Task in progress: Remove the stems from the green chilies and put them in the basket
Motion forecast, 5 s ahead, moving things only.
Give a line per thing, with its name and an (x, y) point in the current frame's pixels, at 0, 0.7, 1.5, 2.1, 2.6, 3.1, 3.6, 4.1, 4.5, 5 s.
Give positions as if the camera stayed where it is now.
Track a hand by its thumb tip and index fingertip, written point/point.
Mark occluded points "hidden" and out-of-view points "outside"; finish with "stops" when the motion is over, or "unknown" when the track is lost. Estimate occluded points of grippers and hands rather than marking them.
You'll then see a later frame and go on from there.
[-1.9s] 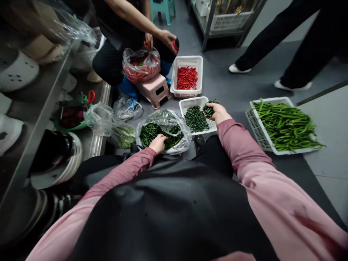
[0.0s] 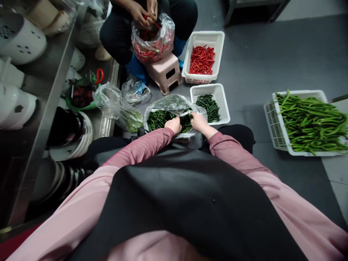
handful of green chilies: (190, 117) (181, 120) (182, 122) (190, 118) (191, 118) (180, 127) (183, 119) (192, 118) (187, 120) (188, 118)
left hand: (181, 125)/(178, 120) (179, 118)/(177, 123) (181, 125)/(181, 131) (184, 130)/(184, 129) (182, 131)/(180, 132) (176, 122)/(174, 131) (178, 115)/(180, 125) (179, 129)/(177, 127) (181, 126)/(179, 127) (177, 124)/(172, 127)
right hand: (191, 119)/(188, 117) (178, 125)/(176, 122) (180, 117)/(180, 119) (191, 118)/(187, 115) (188, 122)/(189, 123) (177, 129)/(180, 132) (183, 122)/(181, 123) (187, 116)/(187, 115) (187, 123)/(185, 120) (183, 119)/(186, 121)

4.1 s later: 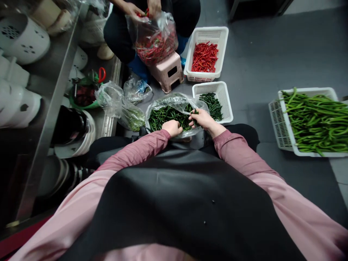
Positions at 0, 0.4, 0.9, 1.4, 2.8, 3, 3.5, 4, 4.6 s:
handful of green chilies: (194, 117) (189, 119) (190, 117) (187, 126) (189, 127) (191, 120) (199, 110) (197, 114) (188, 121)
left hand: (181, 128)/(179, 126) (183, 125)/(181, 126) (178, 123)/(173, 126) (181, 128)/(177, 129) (182, 131)/(178, 135) (181, 128)/(178, 133) (184, 124)/(179, 128) (183, 128)/(182, 129) (183, 134)/(183, 137)
right hand: (188, 116)/(189, 114) (189, 123)/(186, 119) (185, 118)/(187, 120) (182, 126)/(185, 125) (182, 120)/(184, 122) (184, 114)/(184, 118) (193, 106)/(195, 110) (190, 115)/(193, 114) (184, 126)/(185, 124)

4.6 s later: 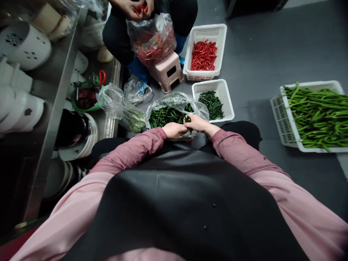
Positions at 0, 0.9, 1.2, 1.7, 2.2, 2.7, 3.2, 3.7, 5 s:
handful of green chilies: (188, 120) (192, 113) (196, 112) (191, 116) (194, 112) (195, 113) (188, 115) (189, 116) (195, 113)
left hand: (183, 133)/(183, 136) (185, 124)/(185, 123) (185, 117)/(184, 118) (184, 121)/(183, 124) (183, 126)/(178, 124) (184, 121)/(184, 120) (183, 111)/(180, 114) (173, 126)/(174, 122) (183, 121)/(182, 121)
right hand: (184, 125)/(185, 123) (188, 119)/(190, 106) (189, 117)/(190, 113) (183, 115)/(186, 115) (186, 113)/(189, 114) (187, 114)/(190, 114) (182, 119)/(182, 117) (187, 126)/(186, 119) (190, 117)/(192, 115)

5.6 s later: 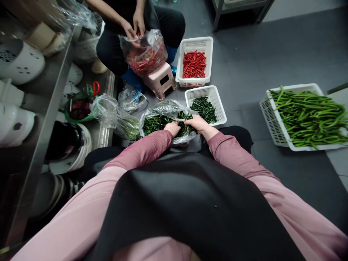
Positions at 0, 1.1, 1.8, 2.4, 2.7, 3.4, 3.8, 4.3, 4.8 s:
handful of green chilies: (188, 119) (181, 118) (185, 129) (218, 102) hidden hidden hidden hidden hidden
handful of green chilies: hidden hidden hidden hidden hidden (177, 128) (184, 122) (184, 125) (178, 133)
left hand: (179, 128)/(179, 128) (177, 125)/(176, 128) (183, 137)/(178, 139) (179, 125)/(180, 119) (170, 136)/(170, 135) (174, 124)/(173, 125) (177, 131)/(173, 130) (175, 133)/(172, 135) (176, 136)/(175, 137)
right hand: (183, 123)/(186, 121) (177, 121)/(177, 119) (182, 131)/(181, 129) (214, 95)/(214, 95) (212, 92)/(212, 92) (175, 127)/(175, 131) (184, 123)/(183, 122) (182, 129)/(183, 129) (176, 127)/(177, 129)

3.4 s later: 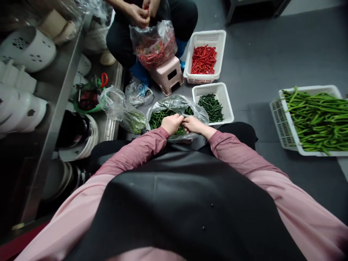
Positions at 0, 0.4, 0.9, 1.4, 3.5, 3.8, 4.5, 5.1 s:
handful of green chilies: (184, 124) (191, 119) (191, 122) (184, 129) (189, 113) (190, 116) (190, 122) (182, 129)
left hand: (180, 120)/(180, 121) (182, 128)/(178, 127) (180, 130)/(178, 132) (182, 132)/(180, 134) (180, 123)/(180, 131) (182, 129)/(179, 128) (179, 133)/(179, 132) (177, 118)/(181, 123)
right hand: (182, 123)/(181, 127) (190, 120)/(190, 119) (188, 125)/(189, 125) (182, 124)/(183, 125) (187, 111)/(188, 110) unknown

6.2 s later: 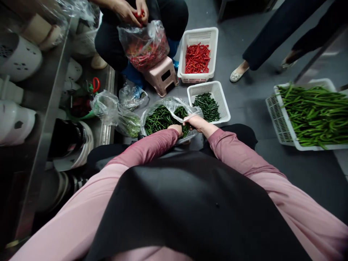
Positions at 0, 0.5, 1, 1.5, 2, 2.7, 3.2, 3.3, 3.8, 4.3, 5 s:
left hand: (182, 135)/(180, 130) (175, 133)/(174, 131) (178, 129)/(176, 127) (175, 127)/(173, 129) (174, 128)/(173, 129) (172, 135)/(171, 132) unknown

